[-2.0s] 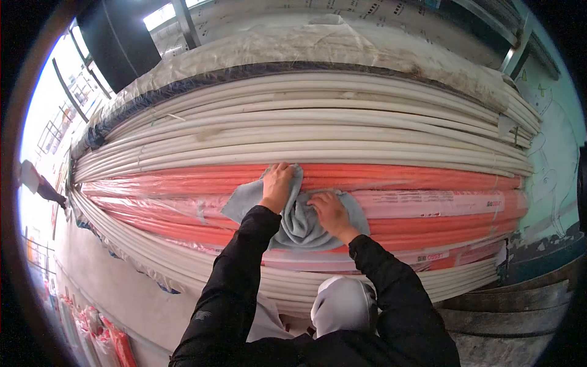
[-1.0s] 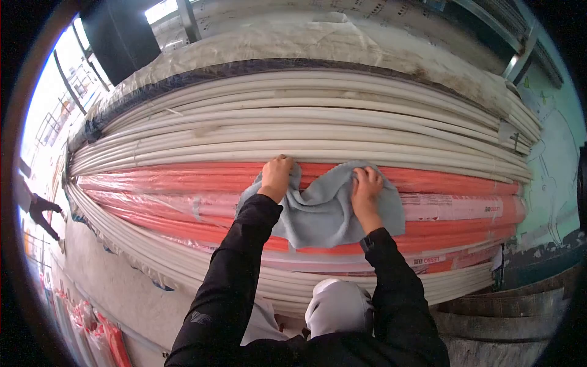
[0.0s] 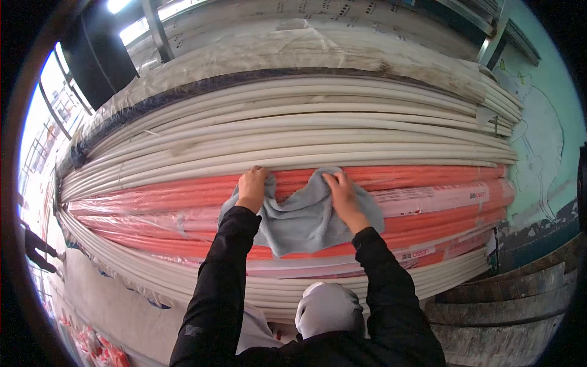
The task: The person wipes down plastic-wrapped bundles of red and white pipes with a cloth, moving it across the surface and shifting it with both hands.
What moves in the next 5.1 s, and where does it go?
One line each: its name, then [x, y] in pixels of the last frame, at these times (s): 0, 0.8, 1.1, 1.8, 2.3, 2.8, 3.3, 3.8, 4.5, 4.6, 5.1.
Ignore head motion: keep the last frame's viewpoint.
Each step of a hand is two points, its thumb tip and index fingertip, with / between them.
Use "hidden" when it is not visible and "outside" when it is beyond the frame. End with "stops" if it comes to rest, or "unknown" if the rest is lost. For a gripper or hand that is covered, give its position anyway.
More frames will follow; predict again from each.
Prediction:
gray cloth: [301, 217] [299, 215] [289, 219] [286, 220] [294, 220] [331, 239] [336, 228] [335, 230] [324, 233] stops
left hand: [263, 176]/[265, 176] [261, 178]/[264, 176] [261, 178]/[263, 176] [261, 178]/[263, 175] [263, 180]/[265, 173] [271, 218]/[275, 210] [299, 225]/[301, 202] [296, 223]/[301, 204] [292, 223]/[295, 204] [291, 223]/[297, 201] [290, 225]/[297, 208]
right hand: [335, 189]/[327, 175] [338, 194]/[341, 173] [314, 199]/[309, 176] [300, 195]/[292, 182] [335, 196]/[334, 181] [394, 227]/[393, 207] [370, 223]/[380, 199] [367, 223]/[368, 197] [345, 213]/[337, 196] [345, 213]/[337, 197] [345, 223]/[341, 207]

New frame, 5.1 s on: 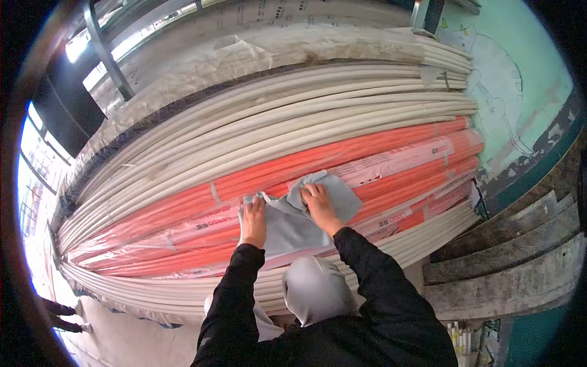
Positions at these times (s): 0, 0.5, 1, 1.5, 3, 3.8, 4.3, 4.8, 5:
gray cloth: [293, 218] [309, 210] [303, 211] [299, 212] [287, 220] [315, 212] [302, 216] [305, 212] [297, 214]
left hand: [260, 215]/[262, 199] [262, 224]/[263, 203] [262, 223]/[262, 200] [264, 220]/[263, 199] [266, 230]/[268, 207] [269, 235]/[264, 206] stops
right hand: [308, 202]/[300, 188] [345, 192]/[355, 170] [341, 195]/[351, 171] [332, 197]/[337, 178] [291, 220]/[286, 198] [360, 183]/[366, 171] [331, 193]/[331, 184] [342, 183]/[352, 165] [323, 189]/[328, 169]

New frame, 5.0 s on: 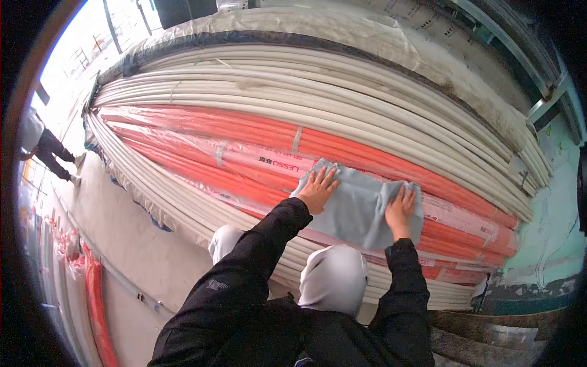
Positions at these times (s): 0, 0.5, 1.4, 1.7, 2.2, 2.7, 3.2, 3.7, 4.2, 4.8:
gray cloth: [356, 206] [355, 205] [352, 208] [369, 214] [362, 213] [350, 209] [350, 206] [341, 201] stops
left hand: [321, 208]/[337, 179] [314, 199]/[324, 171] [339, 206]/[355, 178] [345, 207]/[363, 187] [323, 190]/[338, 169] [299, 173]/[298, 160] [297, 161]/[300, 157] [297, 175]/[315, 162] [295, 182]/[314, 166] [294, 182]/[312, 163]
right hand: [389, 199]/[404, 185] [396, 204]/[410, 189] [370, 200]/[371, 182] [400, 206]/[416, 189] [389, 202]/[406, 185] [390, 201]/[405, 185] [391, 202]/[405, 186] [378, 197]/[391, 180] [386, 204]/[395, 184] [385, 204]/[394, 184]

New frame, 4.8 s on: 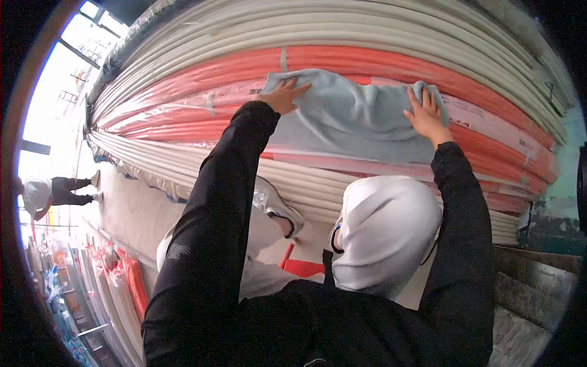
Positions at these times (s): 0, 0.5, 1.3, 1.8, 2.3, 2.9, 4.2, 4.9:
gray cloth: [353, 117] [337, 115] [340, 114] [335, 113] [353, 110] [339, 112] [347, 113] [373, 115]
left hand: [294, 108]/[308, 82] [297, 106]/[313, 81] [327, 98]/[339, 81] [322, 98]/[323, 80] [311, 92]/[309, 89] [332, 97]/[341, 79] [329, 107]/[331, 79] [356, 104]/[368, 84]
right hand: [405, 112]/[409, 86] [360, 105]/[353, 77] [361, 106]/[353, 78] [354, 100]/[347, 82] [418, 92]/[422, 87] [354, 102]/[353, 78] [368, 114]/[369, 80] [402, 120]/[411, 84]

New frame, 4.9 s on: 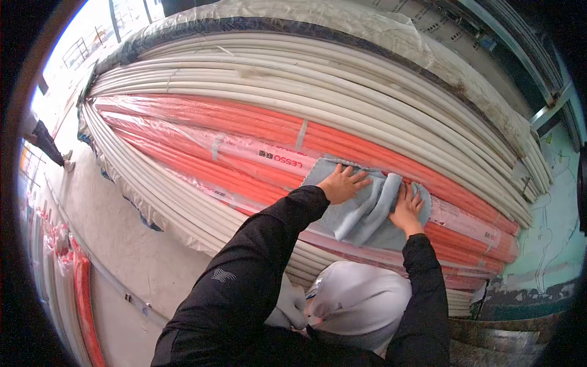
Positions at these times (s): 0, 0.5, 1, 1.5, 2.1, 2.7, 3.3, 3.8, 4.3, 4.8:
gray cloth: [365, 206] [348, 199] [305, 185] [312, 188] [355, 200] [363, 199] [327, 186] [305, 182] [349, 196] [373, 203]
left hand: [354, 194]/[370, 179] [325, 186]/[340, 168] [274, 170]/[280, 147] [297, 180]/[299, 150] [345, 195]/[363, 170] [341, 193]/[344, 166] [305, 180]/[306, 151] [283, 173]/[286, 146] [342, 191]/[352, 169] [357, 199]/[368, 175]
right hand: [388, 214]/[404, 184] [365, 209]/[382, 179] [329, 198]/[340, 162] [333, 199]/[338, 166] [374, 206]/[386, 179] [390, 210]/[408, 187] [357, 203]/[360, 170] [327, 191]/[335, 162] [365, 201]/[377, 176] [393, 212]/[410, 188]

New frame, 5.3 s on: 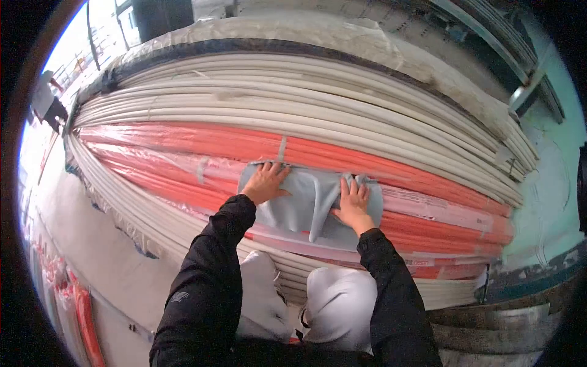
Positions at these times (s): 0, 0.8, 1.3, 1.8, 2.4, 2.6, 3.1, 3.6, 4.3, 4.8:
gray cloth: [312, 201] [347, 207] [332, 200] [283, 197] [339, 210] [344, 206] [324, 181] [325, 189] [341, 186] [302, 177]
left hand: [287, 193]/[288, 167] [344, 202]/[353, 181] [311, 193]/[318, 177] [247, 181]/[250, 163] [326, 201]/[330, 189] [326, 195]/[333, 185] [296, 163]/[303, 146] [313, 183]/[322, 172] [329, 178]/[338, 161] [271, 164]/[269, 141]
right hand: [333, 212]/[344, 179] [364, 217]/[372, 184] [364, 212]/[366, 182] [319, 206]/[303, 184] [355, 220]/[356, 195] [359, 215]/[374, 189] [341, 181]/[356, 160] [344, 186]/[338, 169] [375, 187]/[386, 173] [326, 181]/[325, 164]

